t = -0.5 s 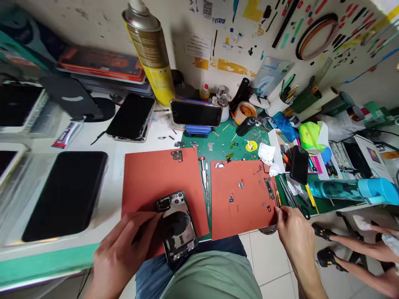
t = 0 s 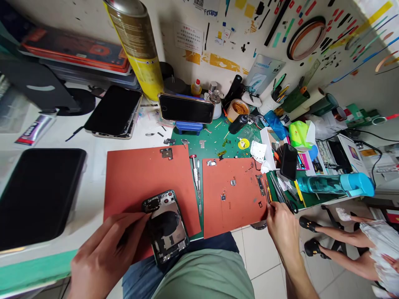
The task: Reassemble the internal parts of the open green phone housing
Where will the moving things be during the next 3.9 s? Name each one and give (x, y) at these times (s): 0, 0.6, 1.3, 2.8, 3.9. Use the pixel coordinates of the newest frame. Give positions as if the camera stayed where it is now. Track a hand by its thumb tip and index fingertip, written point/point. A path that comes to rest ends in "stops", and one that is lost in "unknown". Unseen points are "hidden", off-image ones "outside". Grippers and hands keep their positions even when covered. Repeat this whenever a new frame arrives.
open green phone housing: (166, 227) (167, 226) (161, 230) (157, 229) (154, 229)
silver tweezers: (269, 192) (261, 218) (234, 209) (185, 192) (181, 183)
left hand: (143, 212)/(144, 216) (145, 213)/(146, 217) (151, 227)/(158, 214) (143, 230)/(162, 211) (136, 230)/(157, 212)
right hand: (272, 205)/(269, 208) (275, 224)/(270, 225) (218, 212)/(216, 206) (180, 199)/(158, 196) (175, 193)/(160, 195)

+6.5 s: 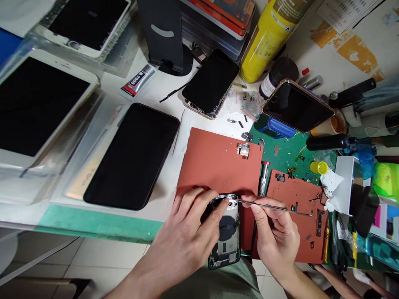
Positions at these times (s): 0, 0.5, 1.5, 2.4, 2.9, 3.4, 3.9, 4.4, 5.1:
open green phone housing: (224, 232) (226, 231) (225, 230) (225, 229) (225, 230) (225, 229) (225, 229) (226, 225) (227, 224)
silver tweezers: (273, 208) (272, 206) (274, 208) (272, 202) (272, 215) (268, 196) (271, 197) (270, 195) (266, 186)
right hand: (255, 208)/(254, 205) (255, 208)/(254, 206) (255, 211)/(255, 202) (255, 205)/(254, 199) (252, 212)/(252, 203) (256, 199)/(255, 194) (257, 201)/(256, 195) (258, 198)/(257, 194) (255, 191)/(253, 189)

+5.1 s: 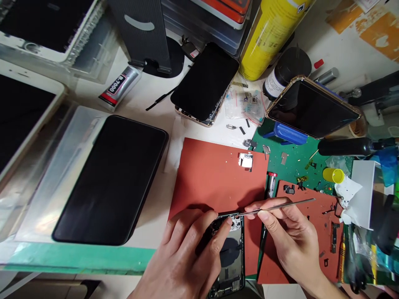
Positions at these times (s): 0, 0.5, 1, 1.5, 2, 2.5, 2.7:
open green phone housing: (229, 253) (230, 254) (229, 255) (229, 256) (228, 258) (230, 262) (231, 264)
silver tweezers: (274, 208) (271, 201) (284, 214) (285, 232) (285, 236) (279, 213) (255, 205)
right hand: (261, 212)/(259, 211) (260, 206)/(254, 215) (265, 220)/(262, 213) (262, 230)/(259, 225) (262, 233)/(260, 228) (272, 237)/(266, 228) (259, 223)/(250, 226)

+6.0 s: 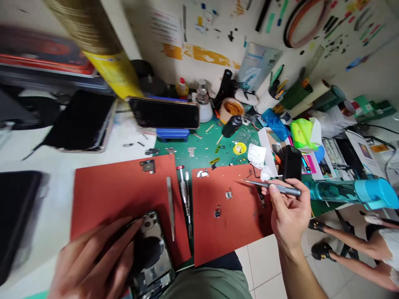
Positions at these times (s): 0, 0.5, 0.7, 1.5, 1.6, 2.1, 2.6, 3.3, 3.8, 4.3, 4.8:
open green phone housing: (150, 256) (140, 265) (137, 267) (137, 267) (138, 266) (141, 266) (144, 271) (142, 264) stops
gray-handled screwdriver: (279, 189) (203, 222) (183, 227) (175, 235) (171, 237) (132, 219) (89, 192) (97, 207) stops
left hand: (129, 246)/(142, 224) (139, 245)/(141, 225) (140, 246)/(139, 225) (136, 246)/(139, 225) (135, 247)/(140, 226) (138, 245)/(140, 227) (134, 246)/(141, 235) (138, 243)/(142, 222) (135, 244)/(141, 223) stops
right hand: (272, 187)/(285, 182) (197, 223)/(216, 207) (174, 229)/(198, 211) (164, 239)/(186, 222) (160, 242)/(182, 226) (133, 227)/(142, 219) (108, 196)/(102, 201) (185, 187)/(185, 184) (182, 186)/(186, 186) (180, 187)/(187, 188) (181, 187)/(184, 187)

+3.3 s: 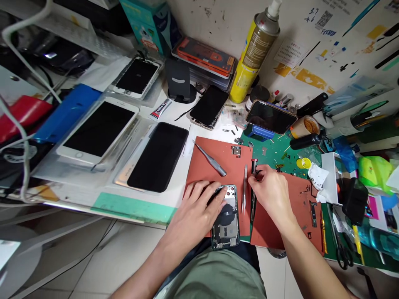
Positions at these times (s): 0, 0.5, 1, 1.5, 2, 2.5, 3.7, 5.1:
silver screwdriver with red cap: (254, 173) (258, 174) (258, 176) (257, 176) (266, 207) (257, 207) (257, 209) (247, 193)
right hand: (254, 176)/(253, 173) (258, 173)/(258, 175) (257, 174)/(260, 177) (256, 174)/(257, 175) (259, 211)/(279, 197) (244, 213)/(265, 197) (244, 214)/(265, 197) (239, 194)/(239, 187)

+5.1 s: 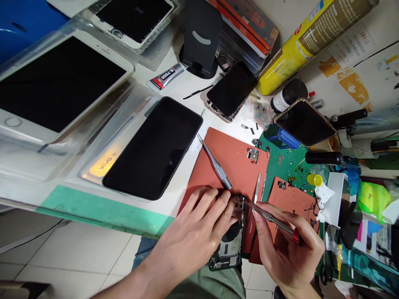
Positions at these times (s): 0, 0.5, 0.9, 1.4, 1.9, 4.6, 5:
gray-handled screwdriver: (218, 167) (218, 167) (218, 167) (218, 167) (218, 167) (359, 248) (307, 261)
silver screwdriver with red cap: (274, 221) (270, 218) (271, 218) (270, 219) (290, 233) (178, 186) (178, 186)
right hand: (258, 215)/(266, 211) (255, 210)/(261, 210) (257, 211)/(261, 215) (256, 211)/(258, 215) (273, 236)/(299, 247) (351, 239)/(365, 248) (303, 258)/(311, 250)

